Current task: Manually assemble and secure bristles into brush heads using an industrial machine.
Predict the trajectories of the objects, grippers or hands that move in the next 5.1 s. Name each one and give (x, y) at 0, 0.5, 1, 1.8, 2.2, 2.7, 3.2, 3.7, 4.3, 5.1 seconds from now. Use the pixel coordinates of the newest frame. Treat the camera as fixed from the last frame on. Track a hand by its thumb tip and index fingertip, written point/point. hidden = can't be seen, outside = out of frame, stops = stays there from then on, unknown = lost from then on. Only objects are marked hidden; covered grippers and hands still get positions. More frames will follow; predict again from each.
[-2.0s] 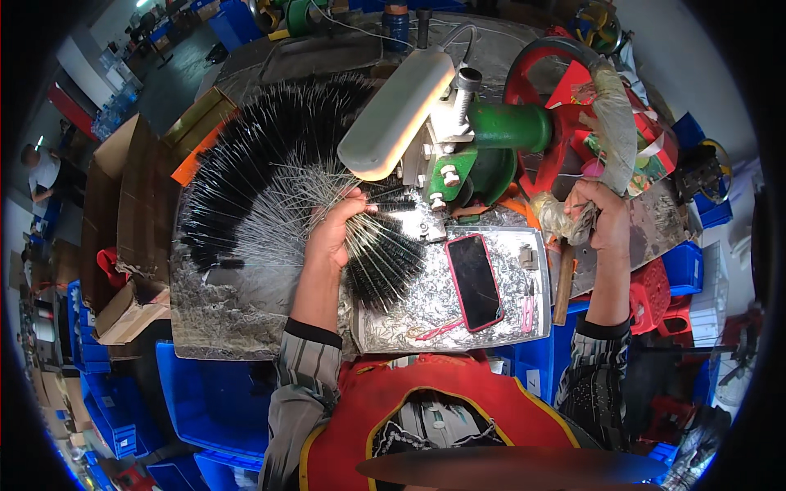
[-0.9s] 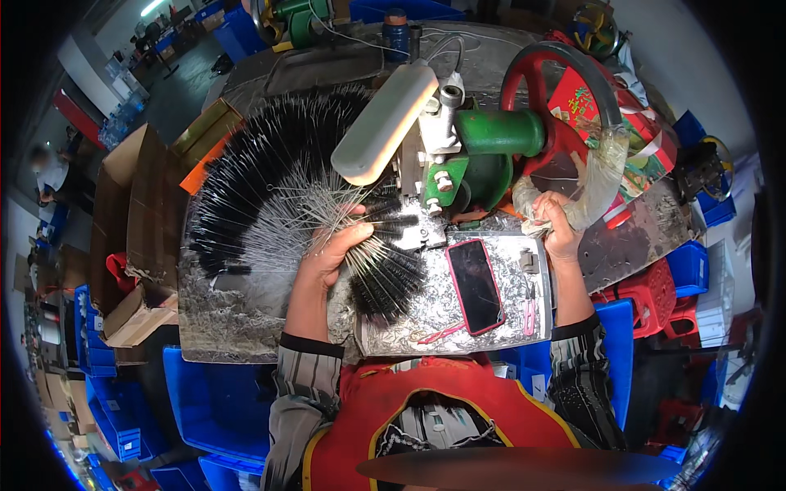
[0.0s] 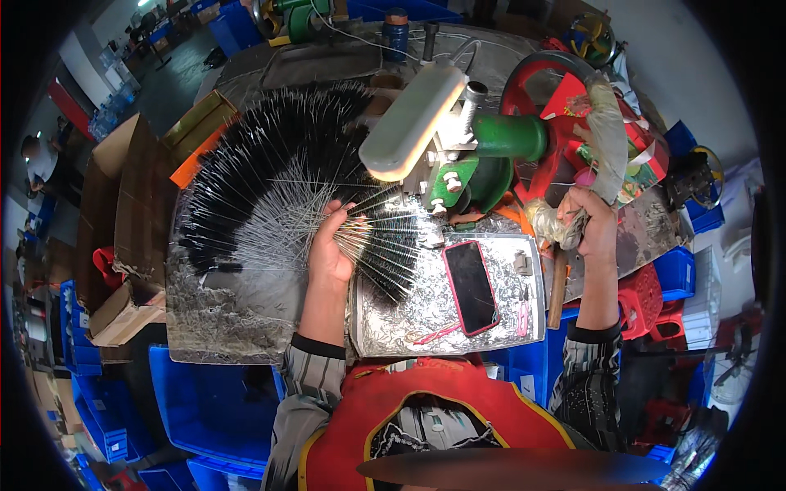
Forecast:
left hand: (342, 213)/(338, 202) (347, 215)/(341, 206) (348, 213)/(343, 205) (347, 210)/(340, 201) (364, 214)/(362, 203) (361, 205)/(356, 193) (365, 204)/(360, 193) (365, 203)/(360, 192) (355, 210)/(351, 198) (360, 204)/(356, 192)
right hand: (576, 190)/(571, 195) (570, 197)/(568, 198) (576, 190)/(574, 203) (553, 205)/(550, 217) (550, 205)/(546, 220) (578, 186)/(578, 205) (570, 197)/(569, 207) (574, 193)/(568, 194) (572, 193)/(568, 192) (568, 198)/(565, 199)

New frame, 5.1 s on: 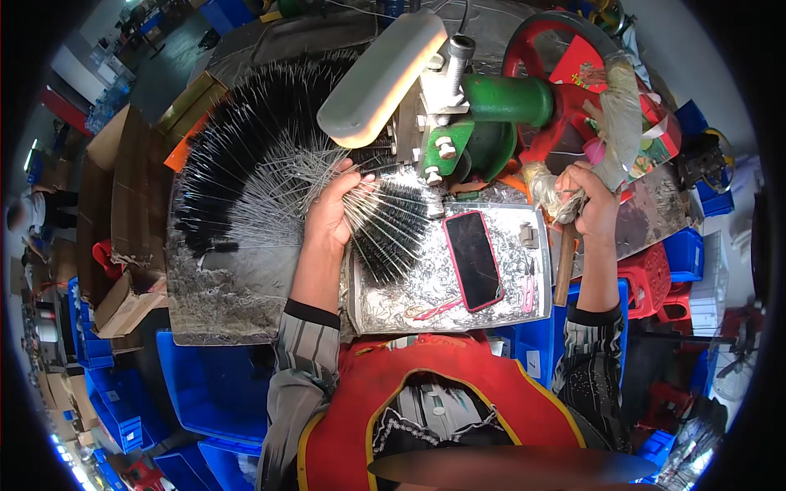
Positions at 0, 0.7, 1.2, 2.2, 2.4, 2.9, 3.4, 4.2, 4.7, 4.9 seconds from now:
fanned bunch of wire-stem black brushes: (367, 207) (372, 205) (368, 209) (355, 228) (353, 224) (370, 219) (364, 208) (369, 216) (360, 212) (358, 217)
red handwheel with cloth-wrapped handle: (571, 103) (576, 105) (571, 100) (567, 106) (569, 107) (566, 106) (545, 103) (563, 108) (568, 106) (571, 105)
left hand: (355, 175)/(350, 163) (360, 172)/(357, 160) (361, 174)/(357, 160) (345, 193)/(352, 184) (332, 194)/(333, 183) (348, 191)/(346, 179) (338, 181)/(338, 174) (350, 186)/(348, 176) (337, 192)/(330, 177) (331, 197)/(325, 183)
right hand: (576, 168)/(573, 170) (577, 175)/(574, 180) (573, 172)/(569, 180) (552, 179)/(545, 186) (557, 178)/(550, 188) (549, 172)/(549, 173) (532, 159)/(534, 160) (546, 171)/(547, 174) (557, 174)/(553, 185) (576, 168)/(576, 168)

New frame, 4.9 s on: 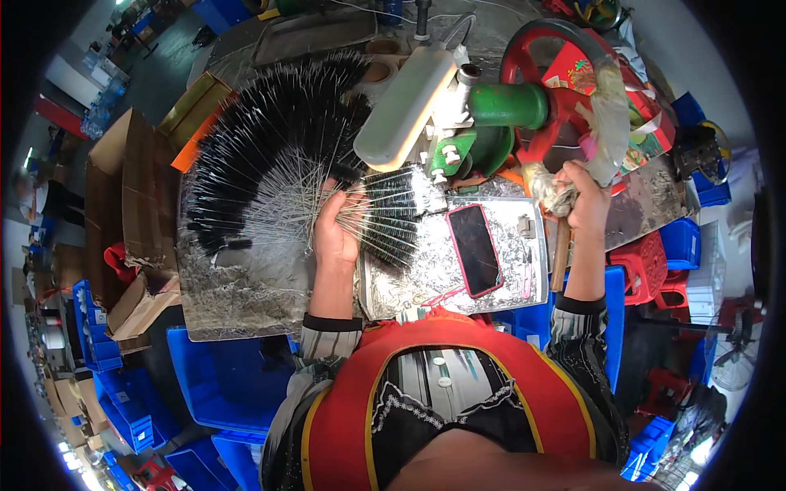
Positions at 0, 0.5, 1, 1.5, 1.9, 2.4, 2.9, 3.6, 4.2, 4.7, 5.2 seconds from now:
left hand: (341, 193)/(334, 180) (339, 193)/(331, 179) (349, 187)/(343, 174) (346, 184)/(339, 173) (346, 183)/(341, 173) (344, 183)/(338, 174) (345, 178)/(339, 169) (335, 171)/(332, 166) (364, 182)/(356, 175) (363, 181)/(353, 173) (357, 182)/(349, 179)
right hand: (569, 164)/(569, 165) (575, 163)/(575, 162) (556, 174)/(554, 174) (572, 168)/(568, 170) (572, 168)/(569, 172) (578, 162)/(574, 166) (570, 170)/(566, 176) (577, 162)/(573, 162) (573, 164)/(570, 168) (574, 162)/(573, 179) (574, 162)/(571, 161)

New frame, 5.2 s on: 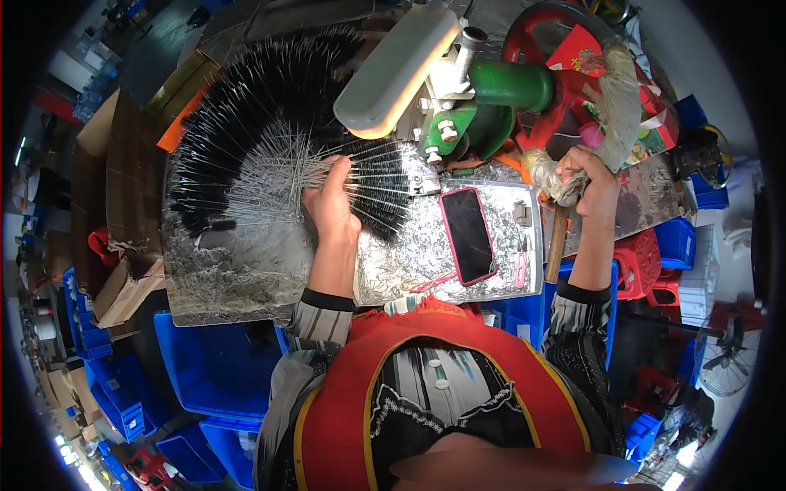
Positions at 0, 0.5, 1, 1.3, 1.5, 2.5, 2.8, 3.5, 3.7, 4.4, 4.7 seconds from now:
right hand: (576, 150)/(573, 149) (581, 146)/(576, 149) (576, 148)/(572, 150) (582, 143)/(582, 151) (555, 160)/(552, 165) (573, 151)/(570, 148) (578, 147)/(574, 148) (574, 146)/(570, 146) (576, 149)/(572, 150) (569, 151)/(565, 151) (583, 140)/(581, 161)

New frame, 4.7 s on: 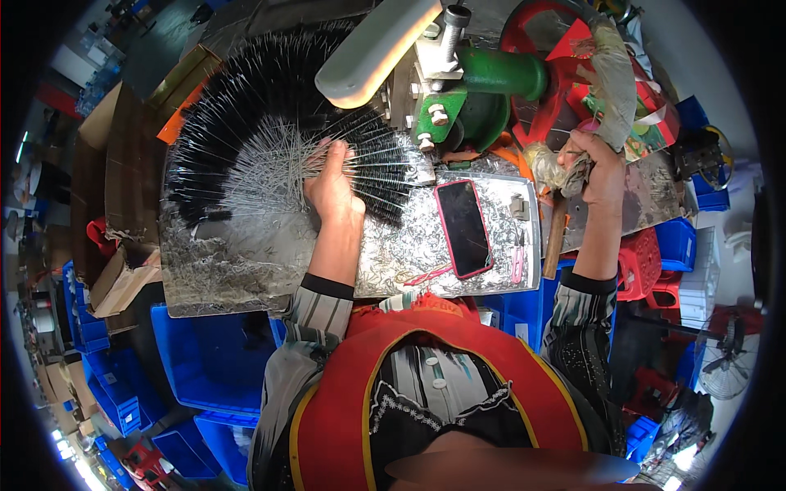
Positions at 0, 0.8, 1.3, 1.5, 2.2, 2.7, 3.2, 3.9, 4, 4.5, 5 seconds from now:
right hand: (580, 131)/(578, 151) (568, 139)/(566, 137) (575, 136)/(570, 136) (562, 145)/(556, 148) (575, 133)/(572, 138) (568, 138)/(563, 141) (571, 138)/(565, 139) (556, 151)/(551, 154) (544, 151)/(540, 157) (572, 139)/(567, 137) (554, 148)/(550, 148)

